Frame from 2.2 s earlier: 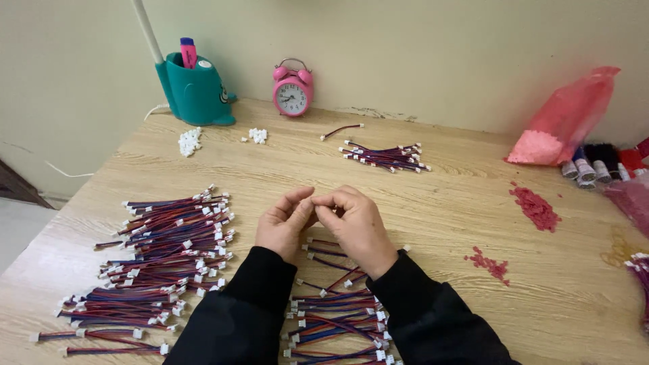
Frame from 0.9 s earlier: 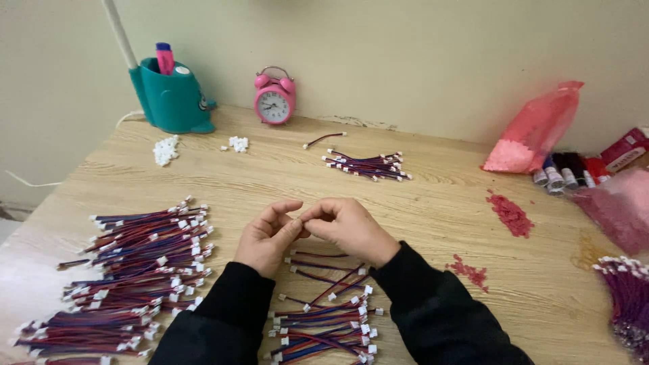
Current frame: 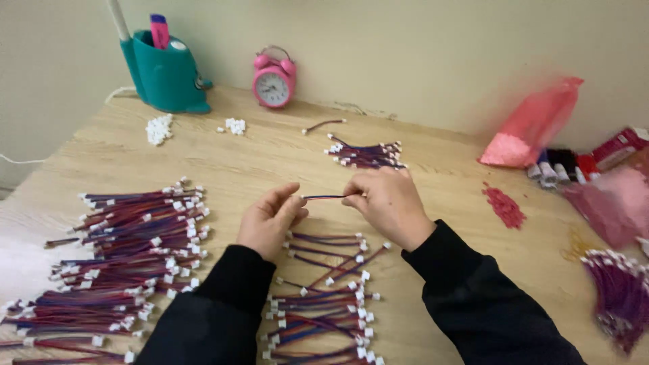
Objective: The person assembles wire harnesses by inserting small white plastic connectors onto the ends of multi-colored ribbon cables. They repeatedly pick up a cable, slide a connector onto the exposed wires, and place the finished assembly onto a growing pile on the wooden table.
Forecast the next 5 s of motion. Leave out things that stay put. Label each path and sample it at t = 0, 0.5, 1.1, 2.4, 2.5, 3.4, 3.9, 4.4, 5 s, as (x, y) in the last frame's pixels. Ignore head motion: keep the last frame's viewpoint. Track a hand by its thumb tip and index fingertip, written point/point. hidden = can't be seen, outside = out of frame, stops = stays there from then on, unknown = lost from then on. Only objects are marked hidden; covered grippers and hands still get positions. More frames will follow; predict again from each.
red and blue cable with white connectors: (327, 198) (331, 202) (331, 206) (335, 208) (328, 208) (319, 206) (316, 208) (320, 209) (321, 211)
left hand: (299, 200)/(297, 187) (298, 208)/(303, 197) (299, 207)/(303, 200) (303, 210)/(307, 201) (304, 211)/(308, 201) (293, 201)/(295, 195) stops
right hand: (345, 200)/(347, 197) (460, 231)/(451, 223) (439, 254)/(443, 257) (372, 207)/(370, 197) (356, 207)/(350, 196) (309, 206)/(311, 202) (308, 208)/(299, 207) (307, 208)/(302, 205) (309, 211)/(305, 209)

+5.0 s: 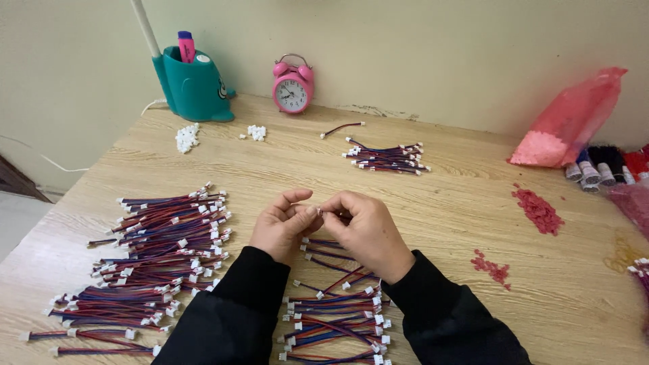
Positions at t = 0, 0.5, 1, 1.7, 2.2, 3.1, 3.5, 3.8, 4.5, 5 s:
red and blue cable with white connectors: hidden hidden hidden (352, 194) (351, 210) (351, 216) stops
left hand: (314, 208)/(309, 195) (317, 211)/(311, 195) (319, 218)/(325, 202) (324, 206)/(318, 189) (317, 207)/(318, 203) stops
right hand: (323, 213)/(319, 212) (327, 217)/(323, 214) (377, 175)/(382, 170) (344, 200)/(359, 197) (495, 247)/(484, 240) (463, 246)/(461, 243) (449, 237)/(450, 239) (459, 235)/(453, 227) (461, 244)/(461, 245) (457, 238)/(459, 243)

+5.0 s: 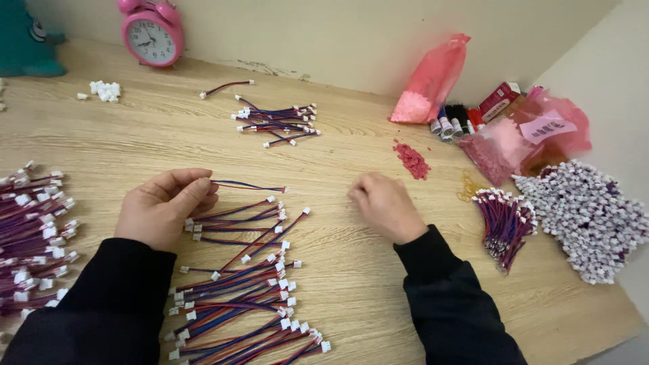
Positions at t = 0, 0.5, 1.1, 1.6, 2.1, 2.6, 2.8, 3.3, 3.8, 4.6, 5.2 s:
tiny red plastic piece: hidden (356, 182) (345, 180) (343, 180) (340, 181) (351, 171) stops
right hand: (352, 191)/(354, 197) (359, 183)/(354, 176) (362, 182)/(358, 176) (346, 179)/(346, 181) (341, 180)/(346, 178) (355, 174)/(354, 174) (359, 171)/(357, 169) (376, 208)/(382, 206) (388, 188)/(386, 184) (387, 247)/(392, 250) (300, 183)/(293, 178)

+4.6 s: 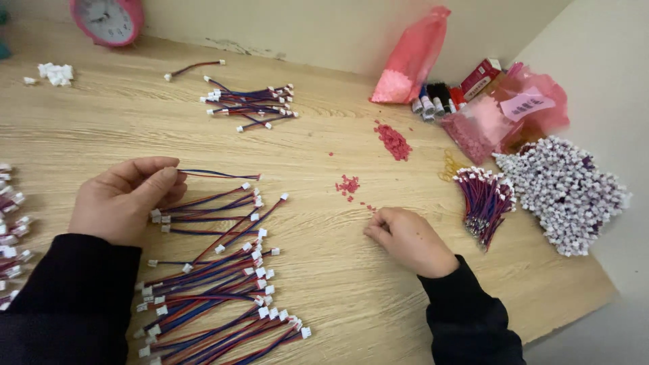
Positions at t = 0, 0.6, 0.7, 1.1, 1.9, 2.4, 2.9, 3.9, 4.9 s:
red and blue cable with white connectors: (216, 174) (222, 171) (206, 170) (183, 166) (202, 172) (200, 180) (207, 176) hidden hidden
red and blue cable with white connectors: hidden hidden hidden hidden hidden hidden hidden (209, 178) (223, 181)
left hand: (173, 171)/(176, 165) (182, 172)/(179, 161) (183, 170)/(181, 160) (170, 164)/(172, 159) (177, 175)/(173, 159) (173, 177)/(170, 159) (178, 175)/(174, 150) (180, 178)/(185, 174) (177, 179)/(183, 174)
right hand: (369, 230)/(374, 233) (275, 168)/(267, 163) (234, 166)/(231, 157) (192, 168)/(192, 158) (184, 173)/(181, 158) (184, 176)/(181, 172) (190, 178)/(186, 175) (212, 184)/(218, 176) (370, 190)/(368, 194)

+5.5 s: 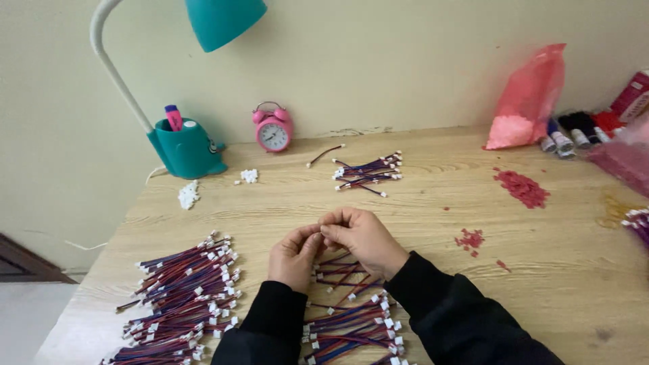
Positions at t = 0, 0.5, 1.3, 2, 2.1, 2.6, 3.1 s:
red and blue cable with white connectors: (322, 234) (329, 232) (326, 230) (336, 236) (337, 235) (334, 232) (326, 237)
left hand: (319, 234)/(322, 225) (323, 237)/(326, 228) (319, 231)/(323, 234) (322, 236)/(324, 236) (321, 237)/(324, 236) (316, 231)/(319, 230) (314, 231)/(318, 239)
right hand: (319, 230)/(320, 224) (334, 234)/(329, 216) (322, 230)/(323, 230) (325, 235)/(320, 235) (326, 238)/(321, 234) (325, 235)/(322, 230) (319, 237)/(317, 238)

